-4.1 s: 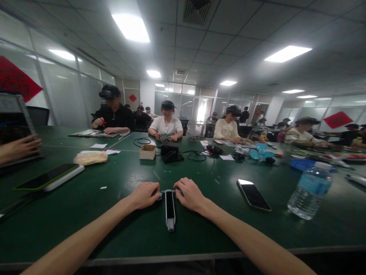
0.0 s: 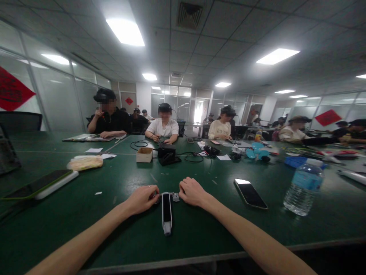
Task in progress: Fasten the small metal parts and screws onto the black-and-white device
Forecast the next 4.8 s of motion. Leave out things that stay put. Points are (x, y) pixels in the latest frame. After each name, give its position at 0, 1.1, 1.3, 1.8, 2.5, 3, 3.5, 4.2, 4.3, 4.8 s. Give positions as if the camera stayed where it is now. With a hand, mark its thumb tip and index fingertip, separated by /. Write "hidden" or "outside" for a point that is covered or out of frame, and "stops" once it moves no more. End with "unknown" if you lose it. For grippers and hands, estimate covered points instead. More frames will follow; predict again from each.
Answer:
right hand: (180, 190)/(182, 191) (177, 193)/(173, 194) (178, 192)/(174, 194) (176, 195)/(173, 193) (174, 196)/(173, 195) (174, 194)/(173, 196) (174, 196)/(174, 194) stops

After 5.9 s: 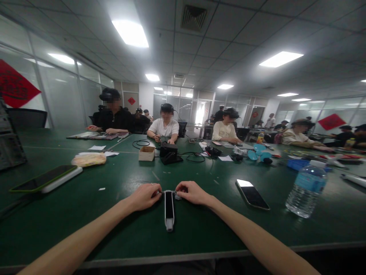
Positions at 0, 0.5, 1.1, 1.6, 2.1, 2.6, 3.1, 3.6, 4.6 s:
right hand: (177, 194)/(175, 193) (178, 192)/(176, 192) (177, 193)/(176, 192) (176, 191)/(177, 191) (183, 190)/(177, 192) (190, 183)/(187, 183) (180, 184)/(180, 185) (169, 196)/(166, 198) (169, 198)/(168, 194)

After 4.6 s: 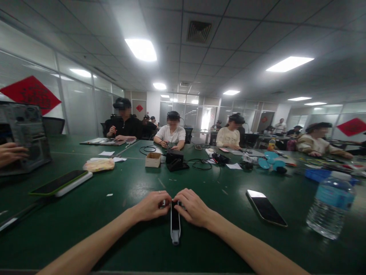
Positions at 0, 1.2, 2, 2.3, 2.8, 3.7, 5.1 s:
left hand: (167, 207)/(170, 206) (163, 208)/(162, 211) (164, 205)/(164, 207) (165, 204)/(165, 206) (165, 203)/(165, 205) (160, 199)/(163, 199) (167, 203)/(166, 202)
right hand: (176, 207)/(174, 203) (178, 208)/(174, 204) (179, 209)/(173, 203) (179, 208)/(173, 203) (179, 209)/(173, 203) (179, 206)/(175, 202) (185, 198)/(184, 199)

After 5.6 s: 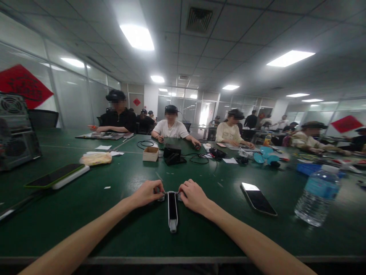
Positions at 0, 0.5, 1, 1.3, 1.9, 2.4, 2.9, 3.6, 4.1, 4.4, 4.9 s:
left hand: (163, 195)/(163, 194) (163, 193)/(163, 191) (160, 193)/(165, 188) (160, 192)/(166, 186) (161, 192)/(167, 186) (161, 192)/(167, 186) (161, 192)/(167, 186) (164, 190)/(166, 188) (165, 190)/(167, 191) (167, 189)/(168, 192) (164, 191)/(167, 189)

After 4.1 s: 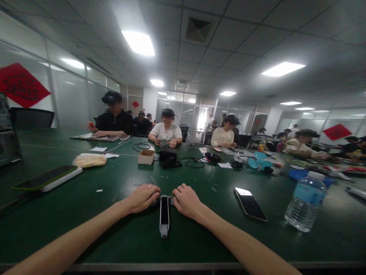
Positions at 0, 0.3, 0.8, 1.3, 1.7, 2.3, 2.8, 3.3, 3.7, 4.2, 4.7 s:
black-and-white device with metal brackets: (164, 215) (164, 215) (165, 215) (165, 216) (164, 216) (165, 215) (195, 184) (213, 179) stops
right hand: (174, 198)/(174, 196) (173, 198)/(173, 197) (173, 199)/(172, 197) (166, 205)/(163, 202) (160, 217)/(159, 214) (158, 220)/(160, 213) (196, 187)/(194, 185) (214, 178)/(212, 173) stops

